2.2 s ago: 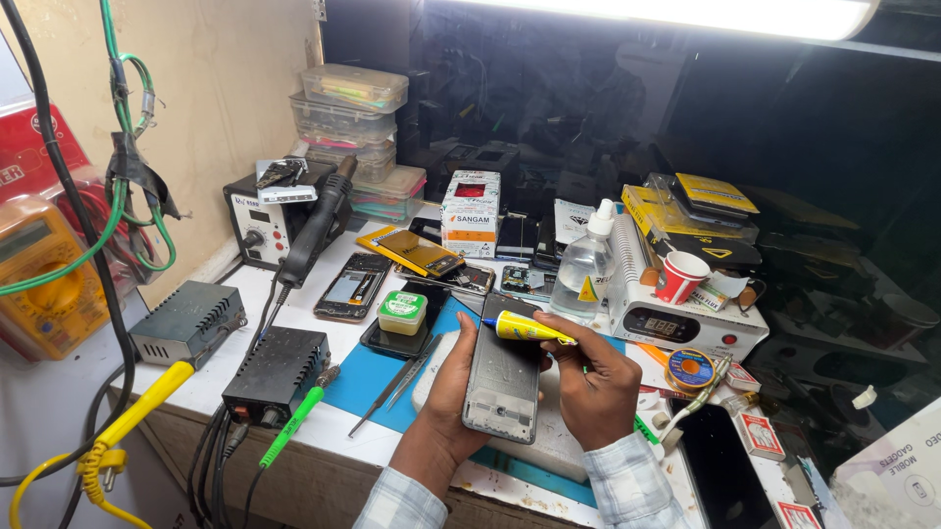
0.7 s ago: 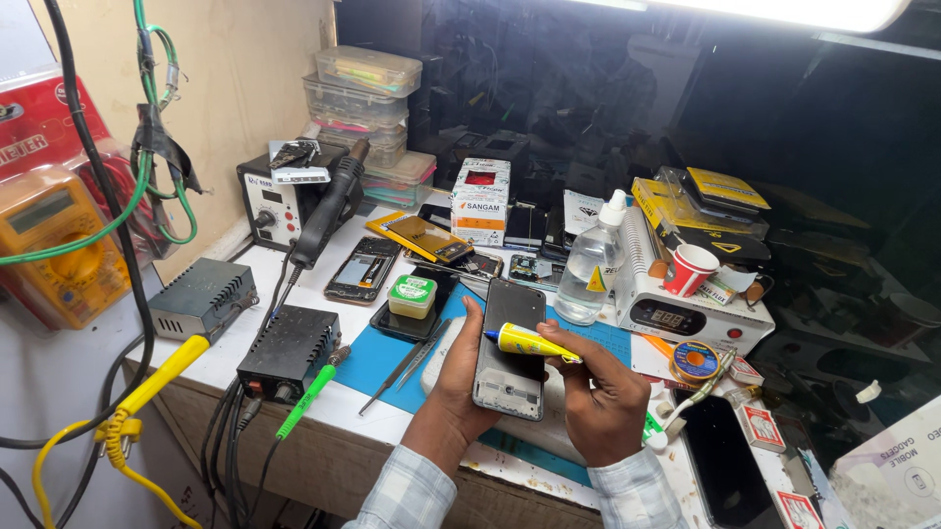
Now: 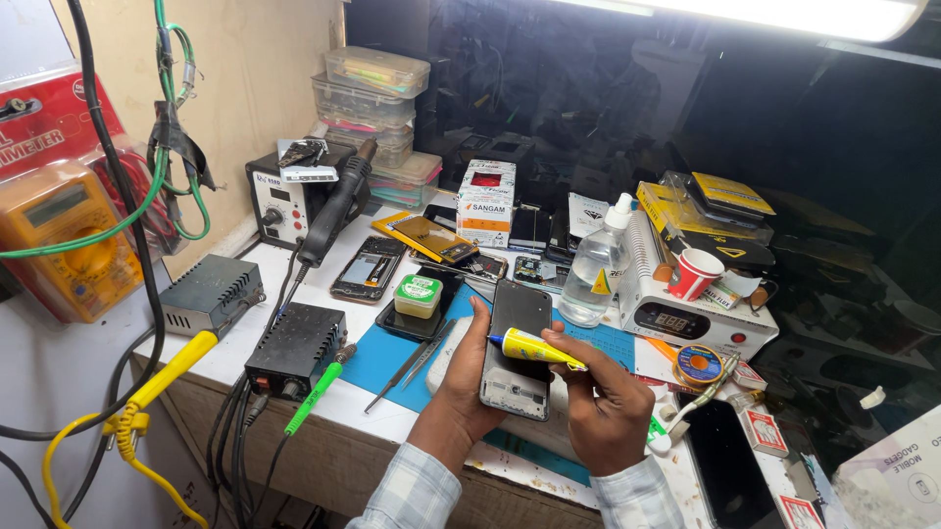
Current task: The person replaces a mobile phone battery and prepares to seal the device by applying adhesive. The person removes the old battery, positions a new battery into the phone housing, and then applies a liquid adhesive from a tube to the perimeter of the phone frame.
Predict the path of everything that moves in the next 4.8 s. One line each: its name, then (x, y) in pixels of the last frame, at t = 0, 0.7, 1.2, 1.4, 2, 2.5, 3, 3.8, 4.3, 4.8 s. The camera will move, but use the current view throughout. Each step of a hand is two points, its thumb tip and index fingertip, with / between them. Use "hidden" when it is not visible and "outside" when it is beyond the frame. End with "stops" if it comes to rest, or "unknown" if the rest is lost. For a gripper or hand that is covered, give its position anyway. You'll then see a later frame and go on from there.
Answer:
yellow adhesive tube: (535, 348) (539, 358) (542, 359) (541, 361) (541, 372) (541, 384) (540, 391) (541, 405) stops
right hand: (565, 364)/(552, 332) (568, 374)/(557, 342) (570, 375)/(561, 345) (566, 376)/(559, 346) (568, 387)/(559, 357) (571, 398)/(559, 368) (570, 405)/(557, 376) (571, 418)/(558, 388) stops

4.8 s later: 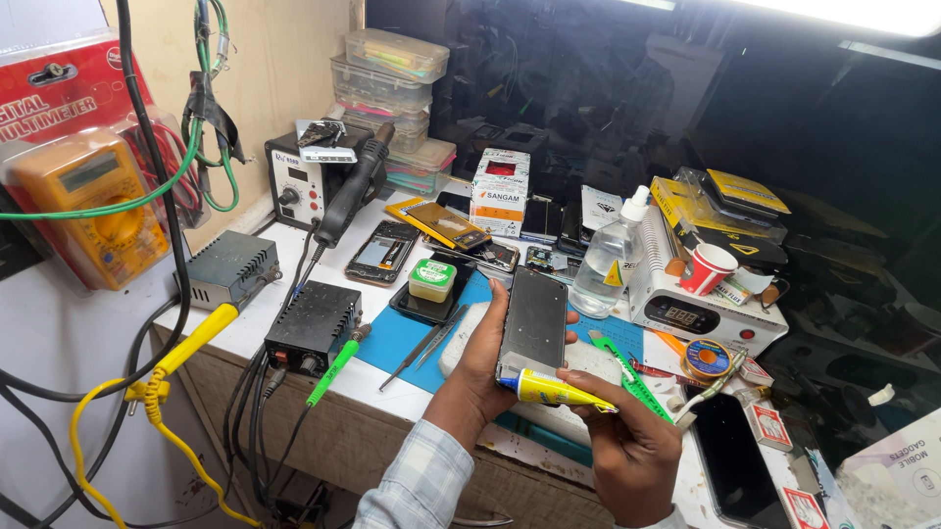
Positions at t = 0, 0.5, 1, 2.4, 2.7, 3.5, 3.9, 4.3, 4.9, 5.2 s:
dark grey phone frame: (534, 329) (535, 329) (534, 334) (555, 334) (541, 318) (541, 332) (545, 337) stops
yellow adhesive tube: (557, 391) (561, 391) (567, 393) (595, 279) (619, 275) (604, 278) (587, 284) stops
left hand: (489, 279)/(559, 294) (490, 282)/(559, 296) (491, 280)/(558, 296) (518, 291)/(549, 291) (494, 275)/(529, 273) (517, 291)/(537, 285) (525, 298)/(541, 291) stops
right hand: (585, 404)/(573, 376) (588, 404)/(576, 376) (599, 405)/(580, 378) (602, 295)/(608, 267) (620, 293)/(627, 269) (612, 296)/(620, 270) (594, 301)/(601, 272) stops

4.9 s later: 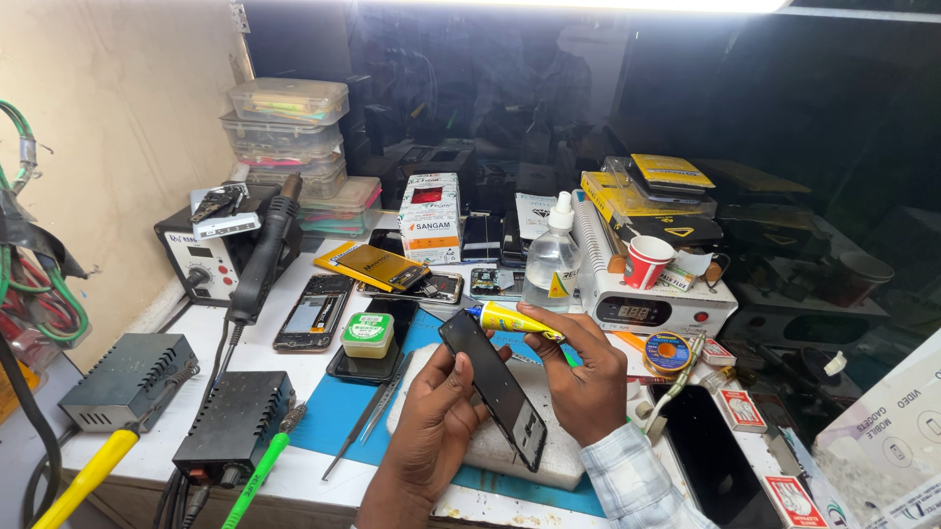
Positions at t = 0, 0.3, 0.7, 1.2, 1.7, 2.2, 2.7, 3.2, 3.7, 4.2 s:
yellow adhesive tube: (515, 320) (513, 321) (506, 323) (507, 325) (507, 327) (513, 340) (517, 348) (526, 363) (536, 375) (543, 389)
right hand: (528, 339)/(526, 302) (525, 339)/(525, 304) (522, 344)/(520, 306) (523, 343)/(520, 307) (523, 349)/(521, 313) (526, 361)/(525, 325) (533, 369)/(532, 333) (541, 382)/(539, 348) (552, 397)/(549, 362) (557, 409)/(555, 374)

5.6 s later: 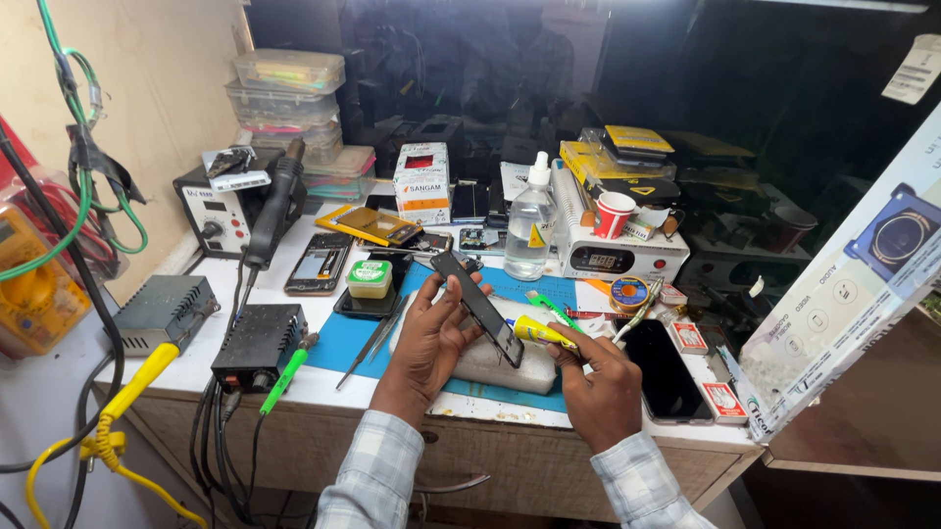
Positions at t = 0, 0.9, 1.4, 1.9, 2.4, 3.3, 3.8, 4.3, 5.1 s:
dark grey phone frame: (478, 307) (477, 307) (477, 307) (476, 305) (477, 305) (467, 291) (449, 267) stops
yellow adhesive tube: (543, 332) (554, 345) (556, 345) (558, 345) (556, 343) (600, 311) (542, 308) (511, 330) (510, 329)
left hand: (453, 280)/(459, 268) (452, 281)/(458, 269) (456, 279)/(460, 268) (456, 281)/(460, 267) (459, 282)/(461, 265) (431, 263)/(455, 261) (400, 246)/(448, 232) stops
right hand: (551, 348)/(553, 323) (564, 363)/(567, 339) (567, 356)/(571, 334) (569, 357)/(577, 336) (567, 351)/(573, 333) (615, 324)/(601, 319) (557, 319)/(551, 301) (525, 340)/(518, 317) (520, 340)/(514, 318)

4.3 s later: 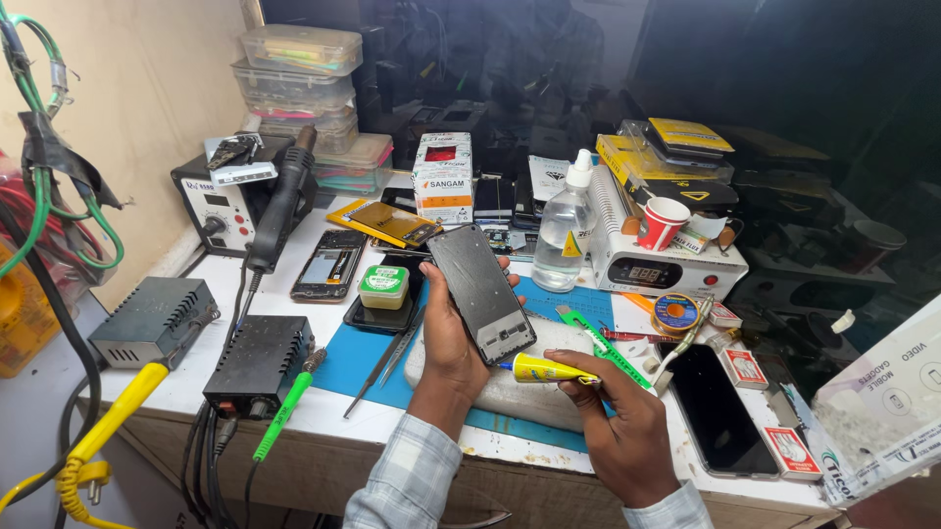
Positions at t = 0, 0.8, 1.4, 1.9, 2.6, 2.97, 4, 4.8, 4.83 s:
yellow adhesive tube: (548, 370) (547, 369) (545, 368) (549, 365) (550, 364) (549, 365) (563, 355) (567, 352) (570, 351)
right hand: (566, 384)/(558, 354) (559, 383)/(552, 355) (559, 384)/(553, 356) (564, 376)/(559, 350) (566, 376)/(562, 350) (565, 376)/(559, 349) (575, 369)/(571, 346) (579, 366)/(575, 343) (581, 364)/(578, 341)

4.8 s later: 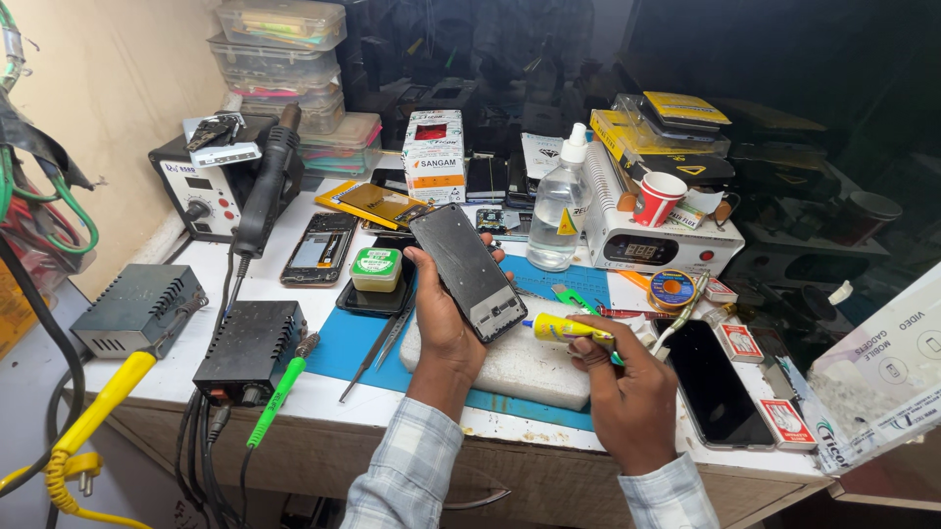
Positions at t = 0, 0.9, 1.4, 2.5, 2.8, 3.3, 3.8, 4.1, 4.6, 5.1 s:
dark grey phone frame: (468, 272) (468, 272) (468, 272) (469, 273) (469, 272) (474, 276) (491, 282) stops
yellow adhesive tube: (566, 329) (561, 331) (569, 327) (575, 324) (575, 325) (687, 275) (558, 225) (527, 231) (529, 230) (538, 234)
small blue tube cap: (602, 378) (602, 378) (602, 378) (602, 378) (602, 378) (602, 378) (602, 375) (602, 374) (603, 371) (626, 212)
left hand: (407, 251)/(461, 227) (407, 251)/(461, 226) (408, 253)/(461, 227) (408, 253)/(461, 227) (407, 250)/(462, 224) (396, 251)/(474, 226) (428, 240)/(514, 239) (432, 237)/(513, 250) (434, 236)/(520, 247) (439, 236)/(525, 251)
right hand: (577, 341)/(573, 319) (574, 344)/(573, 321) (583, 337)/(581, 316) (586, 332)/(590, 312) (585, 334)/(591, 314) (698, 303)/(691, 291) (574, 247)/(564, 254) (536, 267)/(525, 259) (600, 385)/(612, 359) (633, 222)/(621, 212)

